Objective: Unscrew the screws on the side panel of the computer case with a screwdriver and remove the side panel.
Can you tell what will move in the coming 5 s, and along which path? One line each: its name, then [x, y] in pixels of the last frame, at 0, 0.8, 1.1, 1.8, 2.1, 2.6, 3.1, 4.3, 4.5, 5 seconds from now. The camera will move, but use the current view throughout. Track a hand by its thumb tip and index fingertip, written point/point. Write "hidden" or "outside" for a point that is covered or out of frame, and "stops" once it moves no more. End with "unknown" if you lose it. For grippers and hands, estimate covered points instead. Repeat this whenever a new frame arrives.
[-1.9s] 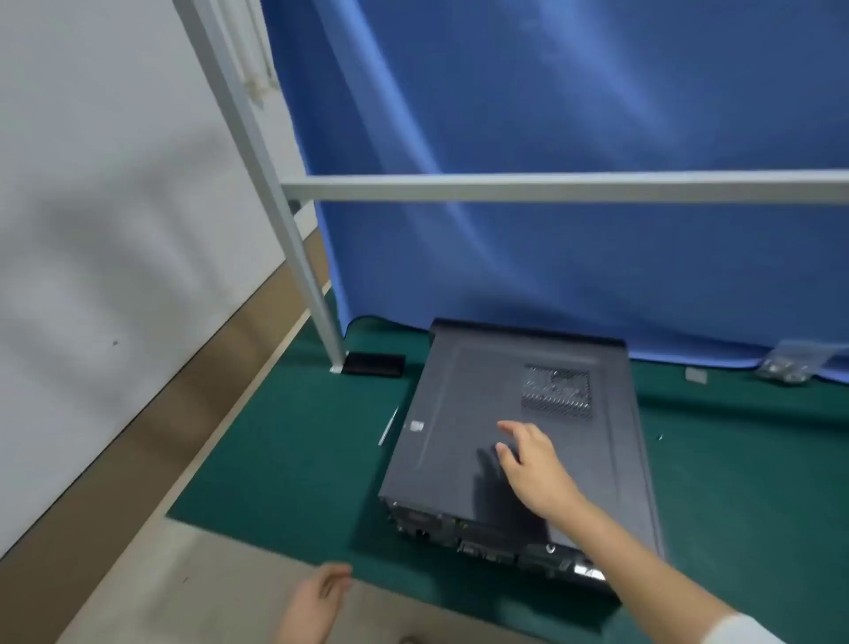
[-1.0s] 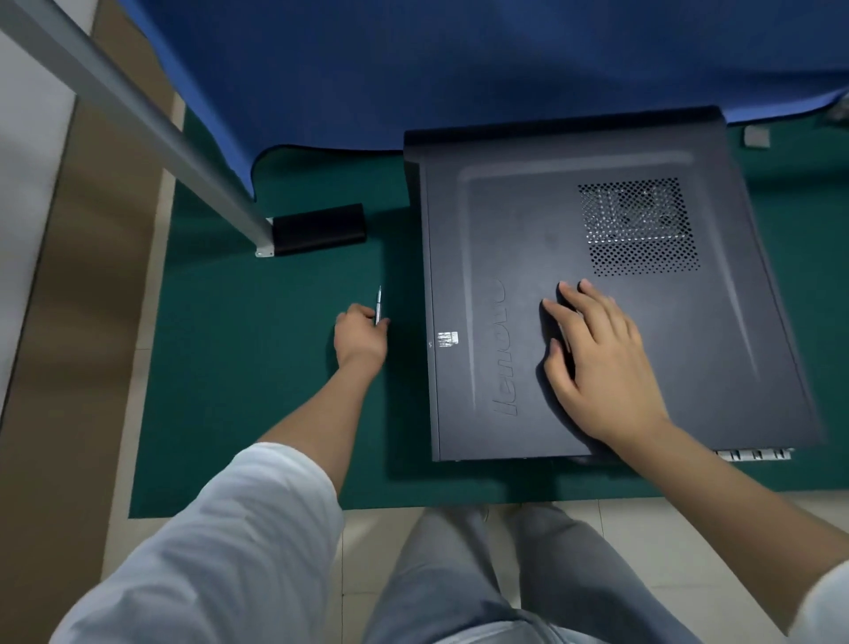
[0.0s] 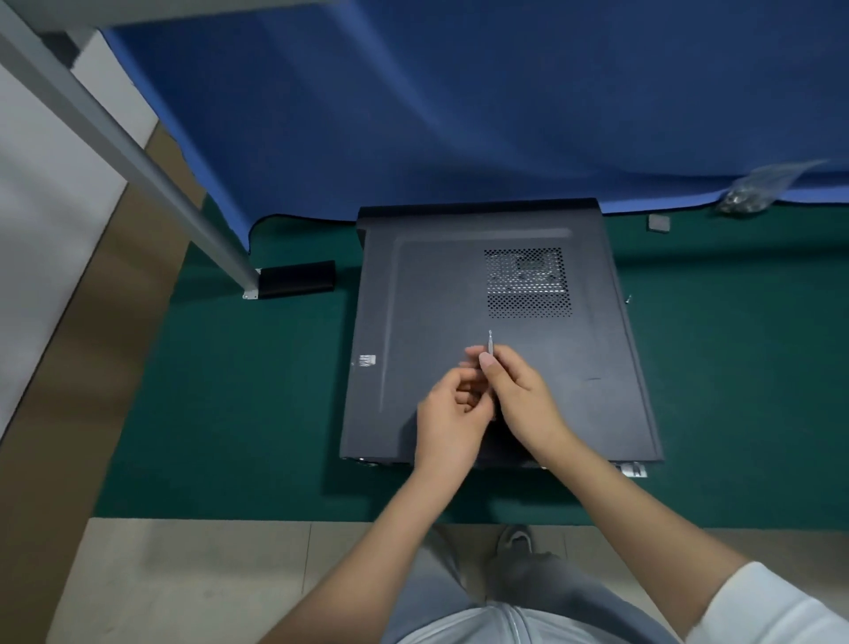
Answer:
slim silver screwdriver: [491, 361] [686, 505] [688, 507] [677, 502] [673, 500] [669, 514] [660, 525] [666, 526] stops
left hand: [493, 385]/[495, 378] [591, 447]/[611, 479] [600, 433]/[617, 471] [600, 433]/[612, 467] [601, 434]/[615, 469] [605, 435]/[619, 471] [639, 479]/[637, 480] [649, 476]/[649, 479] [648, 476]/[646, 479] [632, 471]/[650, 471]
right hand: [480, 356]/[463, 357] [632, 475]/[628, 491] [639, 483]/[627, 477] [637, 481]/[619, 467] [635, 480]/[617, 468] [617, 497]/[633, 496] [606, 501]/[620, 499] [628, 499]/[621, 511] [631, 499]/[617, 506] [624, 502]/[620, 510]

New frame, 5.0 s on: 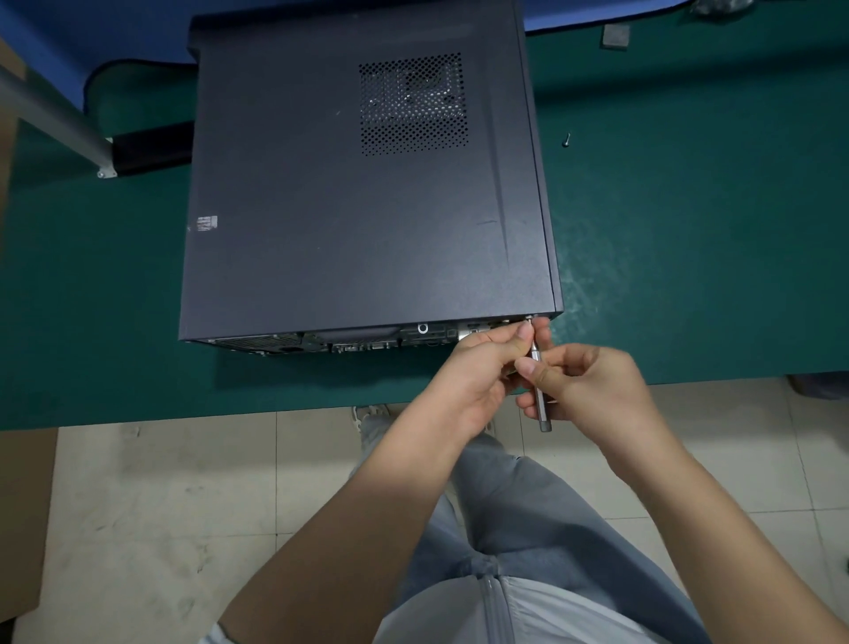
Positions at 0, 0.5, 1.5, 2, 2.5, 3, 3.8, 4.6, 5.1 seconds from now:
slim silver screwdriver: [539, 381] [538, 380] [532, 381] [538, 383] [534, 384] [541, 384] [556, 326] [55, 70] [189, 69]
small silver screw: [528, 319] [531, 319] [531, 318] [532, 321] [528, 323] [532, 321] hidden hidden [171, 147]
left hand: [533, 328]/[551, 325] [551, 333]/[542, 336] [544, 323]/[546, 334] [542, 323]/[554, 332] [536, 332]/[547, 336] [540, 328]/[548, 334] [486, 290]/[496, 293] [18, 131]/[77, 143] [160, 140]/[168, 141]
right hand: [517, 362]/[515, 371] [509, 381]/[522, 380] [522, 378]/[508, 375] [528, 377]/[507, 374] [530, 376]/[504, 375] [532, 372]/[506, 373] [549, 335]/[546, 310] [60, 151]/[6, 125] [191, 111]/[185, 102]

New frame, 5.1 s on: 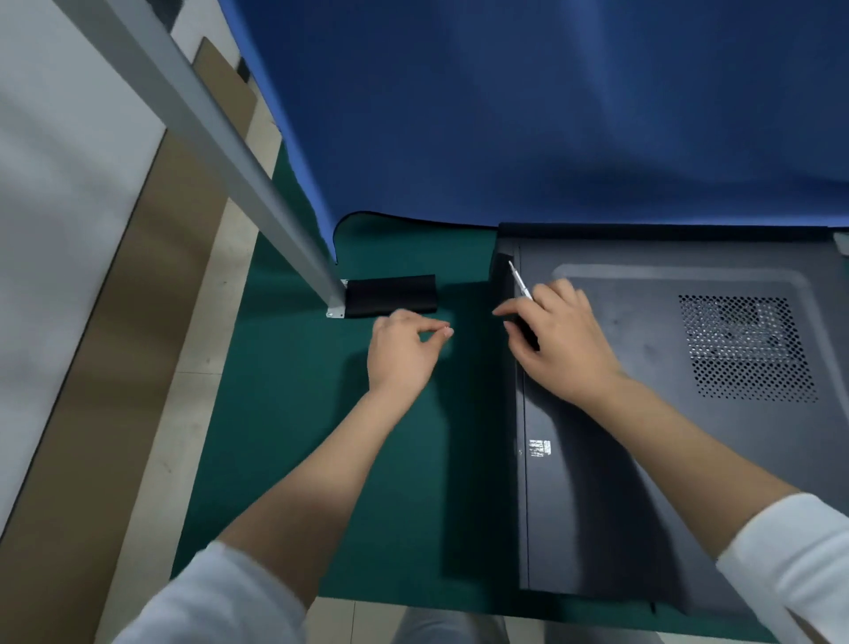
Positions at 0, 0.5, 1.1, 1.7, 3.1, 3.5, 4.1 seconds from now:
slim silver screwdriver: [523, 287] [524, 295] [510, 302] [487, 307] hidden hidden hidden
small silver screw: [450, 329] [461, 304] stops
left hand: [448, 326]/[448, 323] [451, 308]/[448, 314] [507, 308]/[520, 305] [483, 305]/[491, 304] [553, 470]/[509, 431] [635, 570]/[554, 569] [738, 567]/[714, 580]
right hand: [515, 323]/[507, 312] [516, 323]/[513, 325] [522, 333]/[508, 325] [510, 324]/[521, 309] [708, 487]/[687, 440] [784, 634]/[754, 610] [739, 574]/[709, 593]

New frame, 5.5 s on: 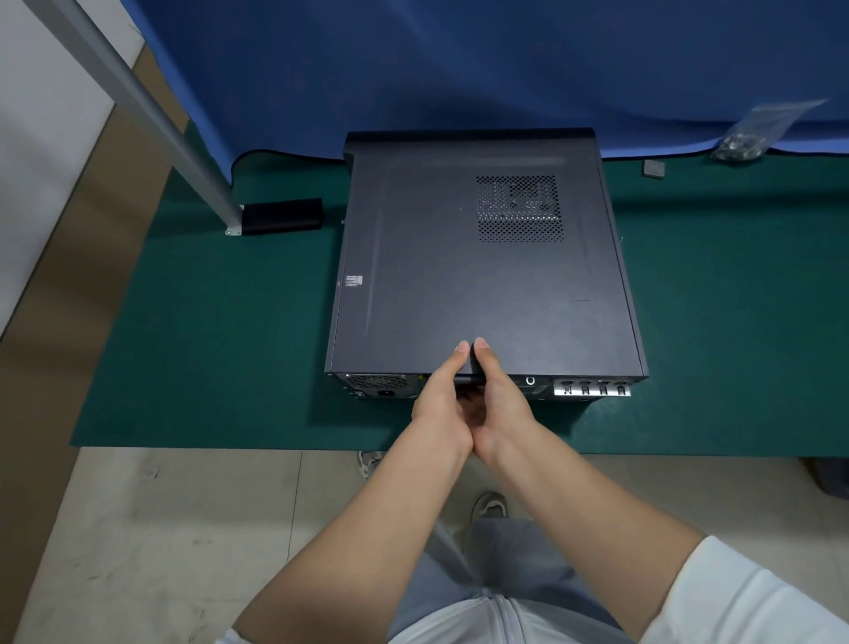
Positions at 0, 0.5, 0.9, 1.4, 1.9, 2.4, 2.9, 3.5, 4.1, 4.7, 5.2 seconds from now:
gray vented computer side panel: [480, 250] [480, 250] [480, 254] [480, 255] [488, 233] [534, 226] [507, 184] [273, 157] [253, 286] [175, 306] [202, 346]
left hand: [473, 340]/[478, 361] [467, 332]/[469, 361] [470, 345]/[470, 372] [427, 354]/[414, 373] [338, 297]/[251, 300] [485, 243]/[467, 224] outside/[519, 28] outside/[264, 2] [52, 233]/[112, 204] [70, 269]/[79, 299] [119, 322]/[111, 333]
right hand: [493, 351]/[487, 357] [466, 339]/[457, 356] [462, 351]/[461, 369] [479, 362]/[474, 377] [497, 310]/[486, 320] [519, 294]/[529, 278] [466, 319]/[473, 351] [327, 251]/[297, 178] [380, 241]/[412, 238] [290, 252]/[299, 237] [300, 311]/[331, 296]

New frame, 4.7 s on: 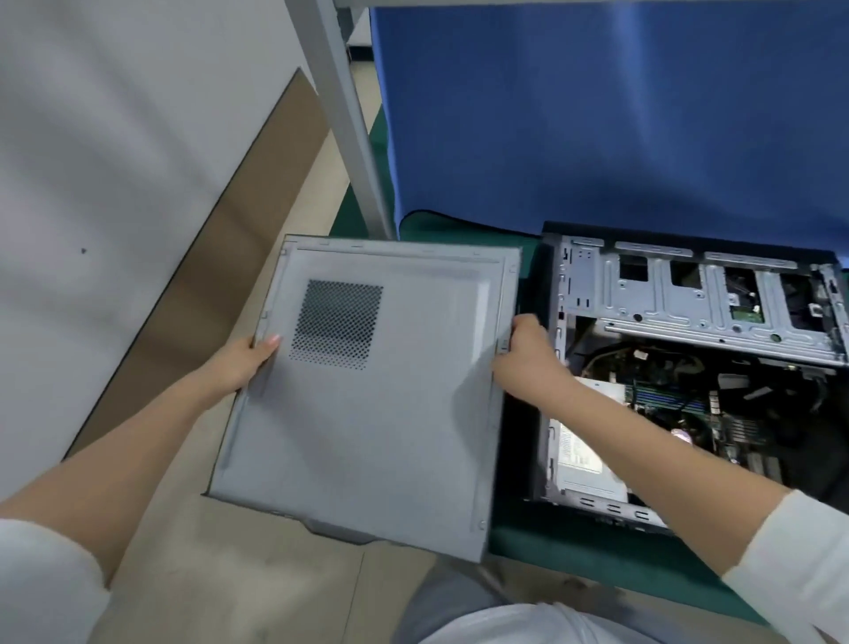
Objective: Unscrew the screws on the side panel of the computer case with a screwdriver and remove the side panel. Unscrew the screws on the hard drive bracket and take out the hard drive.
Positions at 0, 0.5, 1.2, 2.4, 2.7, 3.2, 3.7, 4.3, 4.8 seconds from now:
slim silver screwdriver: hidden [519, 325] [519, 325] [519, 325] [519, 322] [514, 318] [640, 278] outside outside
gray vented computer side panel: [378, 388] [370, 412] [407, 392] [415, 384] stops
left hand: [283, 331]/[275, 354] [288, 369]/[280, 379] [335, 363]/[318, 369] [507, 336]/[511, 335] [501, 333]/[504, 333] [509, 325]/[508, 336] [637, 289]/[639, 289] [733, 313]/[723, 292] [716, 316]/[703, 301]
right hand: [499, 352]/[505, 334] [466, 392]/[492, 377] [475, 372]/[506, 353] [604, 311]/[605, 285] [604, 310]/[603, 281] [603, 312]/[603, 282] [659, 303]/[654, 248] outside/[840, 283] outside

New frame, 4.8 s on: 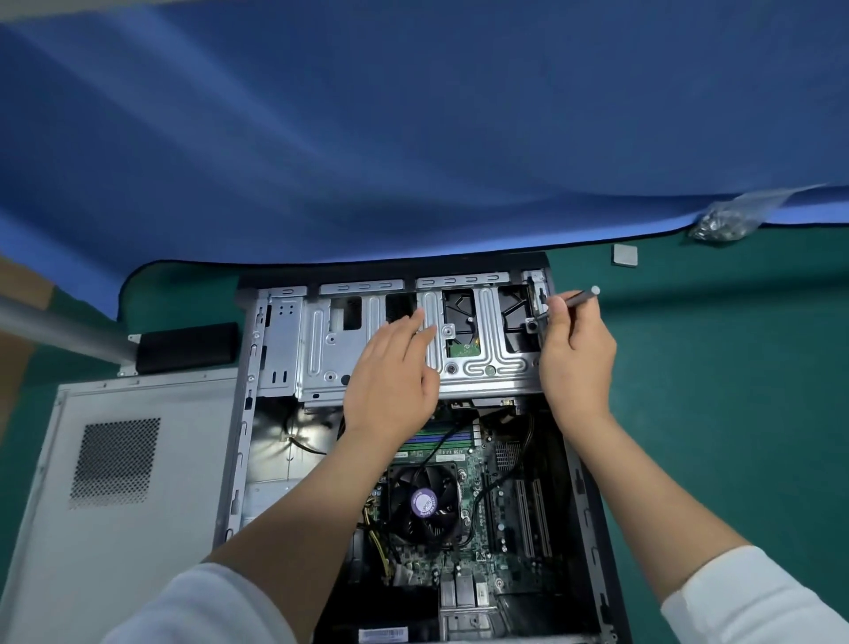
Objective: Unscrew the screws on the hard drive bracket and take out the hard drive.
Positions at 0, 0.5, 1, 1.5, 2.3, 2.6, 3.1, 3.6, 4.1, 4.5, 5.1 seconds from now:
slim silver screwdriver: [566, 304] [563, 304] [559, 306] [551, 295] [542, 294] [543, 303] [537, 303] [538, 300] [537, 303] [544, 299] [545, 295]
right hand: [558, 301]/[548, 314] [554, 300]/[547, 315] [548, 310]/[538, 316] [539, 301]/[534, 312] [532, 278]/[557, 289] [555, 295]/[547, 291] [556, 291]/[550, 283] [549, 290]/[555, 280] [554, 283]/[557, 288] [547, 288]/[542, 284] [543, 281]/[545, 277]

